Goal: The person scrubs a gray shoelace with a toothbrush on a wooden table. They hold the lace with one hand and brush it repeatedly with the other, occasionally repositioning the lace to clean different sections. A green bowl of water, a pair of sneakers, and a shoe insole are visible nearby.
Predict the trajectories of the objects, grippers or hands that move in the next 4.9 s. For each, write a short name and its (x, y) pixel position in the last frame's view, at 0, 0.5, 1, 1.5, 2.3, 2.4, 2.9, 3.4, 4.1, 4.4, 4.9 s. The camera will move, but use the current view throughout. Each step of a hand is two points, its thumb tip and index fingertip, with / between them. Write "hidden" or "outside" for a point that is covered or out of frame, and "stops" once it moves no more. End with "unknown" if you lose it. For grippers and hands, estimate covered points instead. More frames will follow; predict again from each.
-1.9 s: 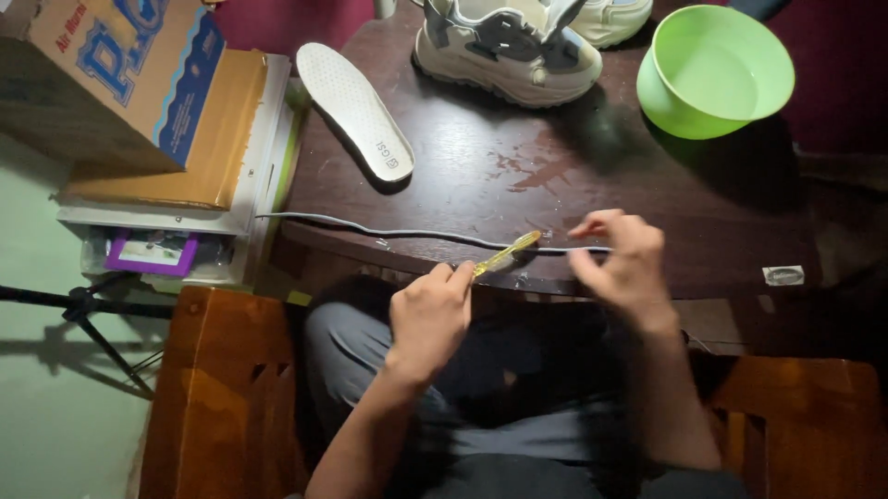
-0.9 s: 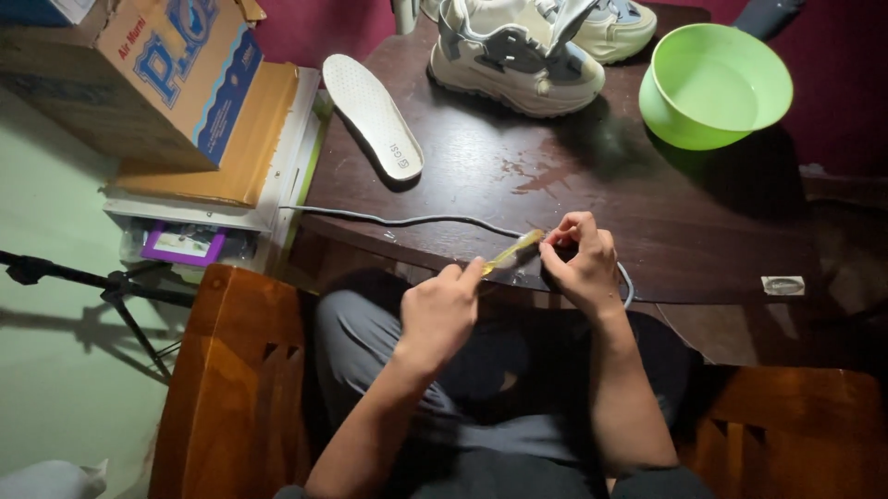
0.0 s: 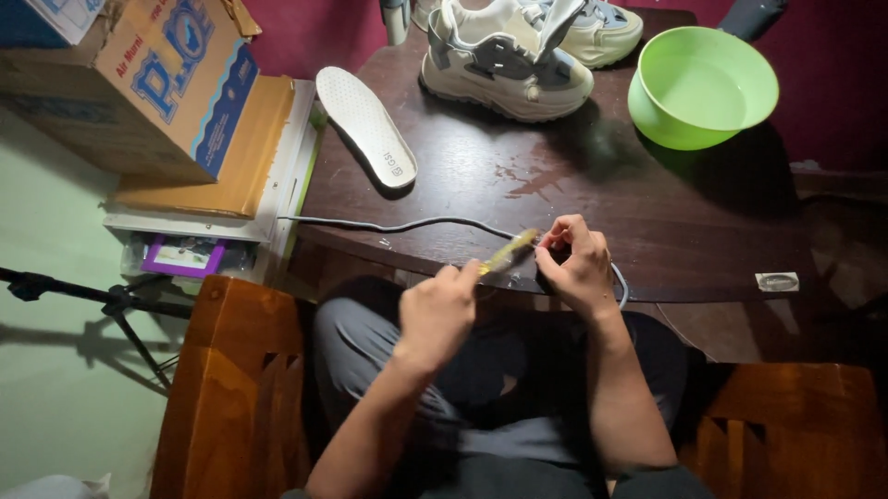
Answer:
gray shoelace: (472, 223) (473, 215) (490, 219) (495, 221) (494, 218) (489, 217) (490, 209) (500, 218) (488, 233) stops
yellow toothbrush: (497, 259) (465, 246) (444, 234) (448, 236) (450, 224) (489, 246) (489, 249) (456, 235) (502, 271) (492, 265) (489, 263)
left hand: (468, 288)/(476, 266) (438, 269)/(443, 255) (411, 266)/(434, 233) (420, 266)/(439, 233) (429, 256)/(441, 227) (460, 277)/(479, 247) (454, 275)/(478, 250) (426, 263)/(448, 234) (470, 306)/(490, 275) (460, 303)/(478, 270) (452, 300)/(476, 268)
right hand: (538, 253)/(554, 237) (539, 252)/(556, 238) (540, 251)/(554, 240) (541, 252)/(553, 241) (540, 251)/(554, 240) (540, 253)/(553, 241) (541, 252)/(552, 243) (540, 250)/(551, 242) (549, 270)/(563, 253) (530, 259)/(532, 238) (531, 255)/(544, 240)

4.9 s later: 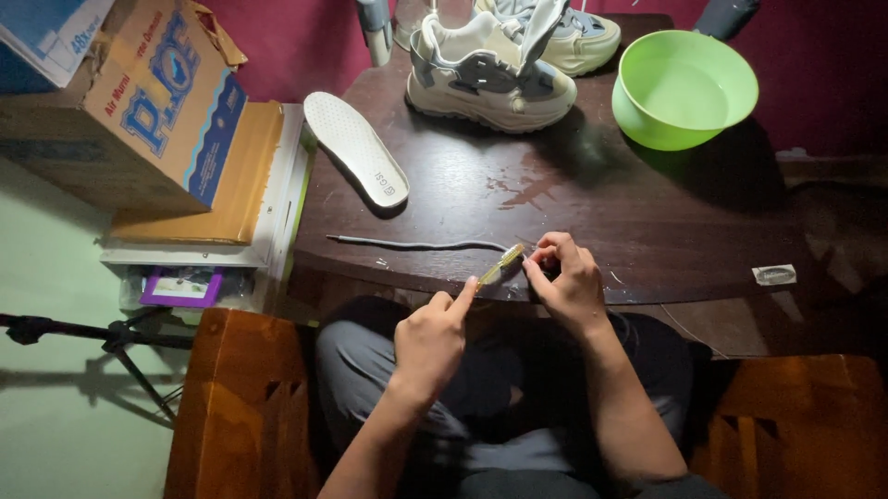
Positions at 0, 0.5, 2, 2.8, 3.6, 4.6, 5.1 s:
gray shoelace: (479, 245) (470, 231) (477, 234) (481, 234) (460, 221) (461, 225) (467, 224)
yellow toothbrush: (487, 276) (475, 267) (421, 242) (446, 246) (455, 253) (458, 253) (480, 268)
left hand: (453, 316)/(475, 282) (446, 303)/(465, 271) (401, 281)/(415, 248) (419, 282)/(436, 253) (428, 286)/(446, 258) (429, 290)/(451, 260) (451, 302)/(472, 272)

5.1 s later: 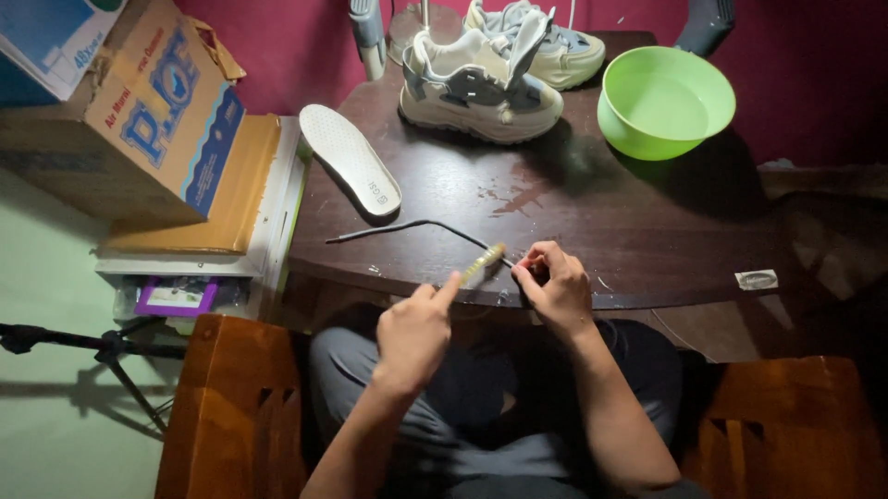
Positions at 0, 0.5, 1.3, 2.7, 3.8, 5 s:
gray shoelace: (455, 231) (487, 248) (515, 264) (492, 249) (518, 261) (521, 264)
yellow toothbrush: (468, 274) (448, 266) (472, 270) (486, 281) (413, 250) (463, 272)
left hand: (439, 308)/(460, 279) (423, 304)/(439, 272) (445, 308)/(462, 276) (458, 312)/(476, 289) (390, 272)/(409, 249) (434, 304)/(454, 273)
right hand: (517, 271)/(532, 262) (527, 275)/(536, 268) (533, 274)/(546, 258) stops

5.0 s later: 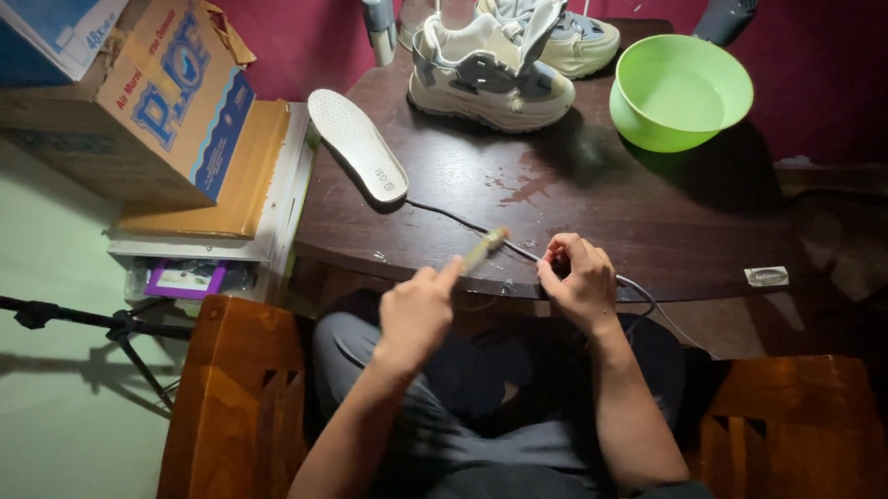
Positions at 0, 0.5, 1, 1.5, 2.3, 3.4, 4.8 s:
gray shoelace: (527, 255) (519, 249) (531, 257) (614, 263) (606, 270) stops
yellow toothbrush: (469, 261) (506, 275) (480, 262) (466, 265) (481, 273) (425, 225) (240, 116)
white shoe insole: (358, 144) (358, 144) (358, 144) (358, 144) (358, 144) (358, 144) (326, 127)
left hand: (439, 292)/(459, 262) (474, 309)/(498, 280) (450, 288)/(475, 265) (444, 299)/(462, 271) (453, 304)/(477, 278) (406, 252)/(425, 227) (281, 138)/(266, 152)

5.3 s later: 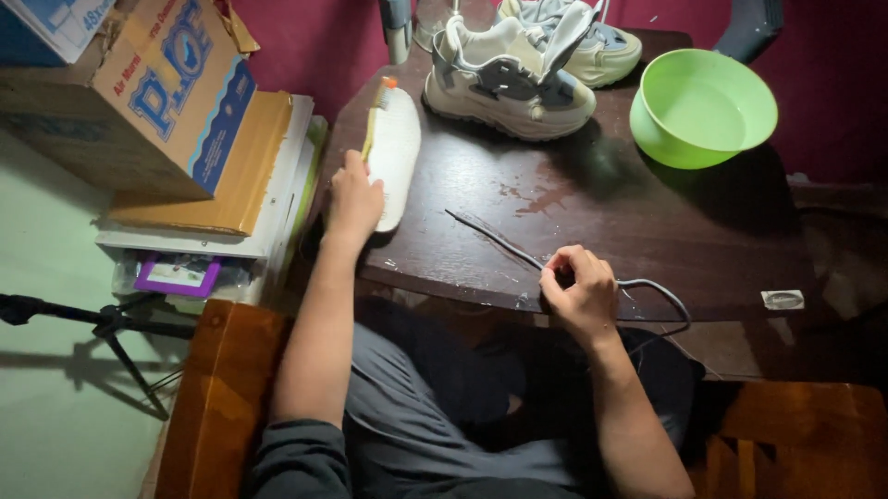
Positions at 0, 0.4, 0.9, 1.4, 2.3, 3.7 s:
gray shoelace: (624, 284) (631, 287) (636, 286) (554, 243) (544, 239) (537, 221)
yellow toothbrush: (369, 139) (413, 186) (427, 185) stops
left hand: (380, 184)/(366, 175) (411, 213)/(412, 219) (465, 199)/(467, 197) (513, 218)/(508, 232) (531, 216)/(520, 251) (443, 200)/(447, 181)
right hand: (548, 272)/(553, 270) (548, 273)/(556, 270) (548, 272)/(557, 271) (569, 250)/(564, 243) (523, 248)/(525, 227) (566, 232)/(558, 238)

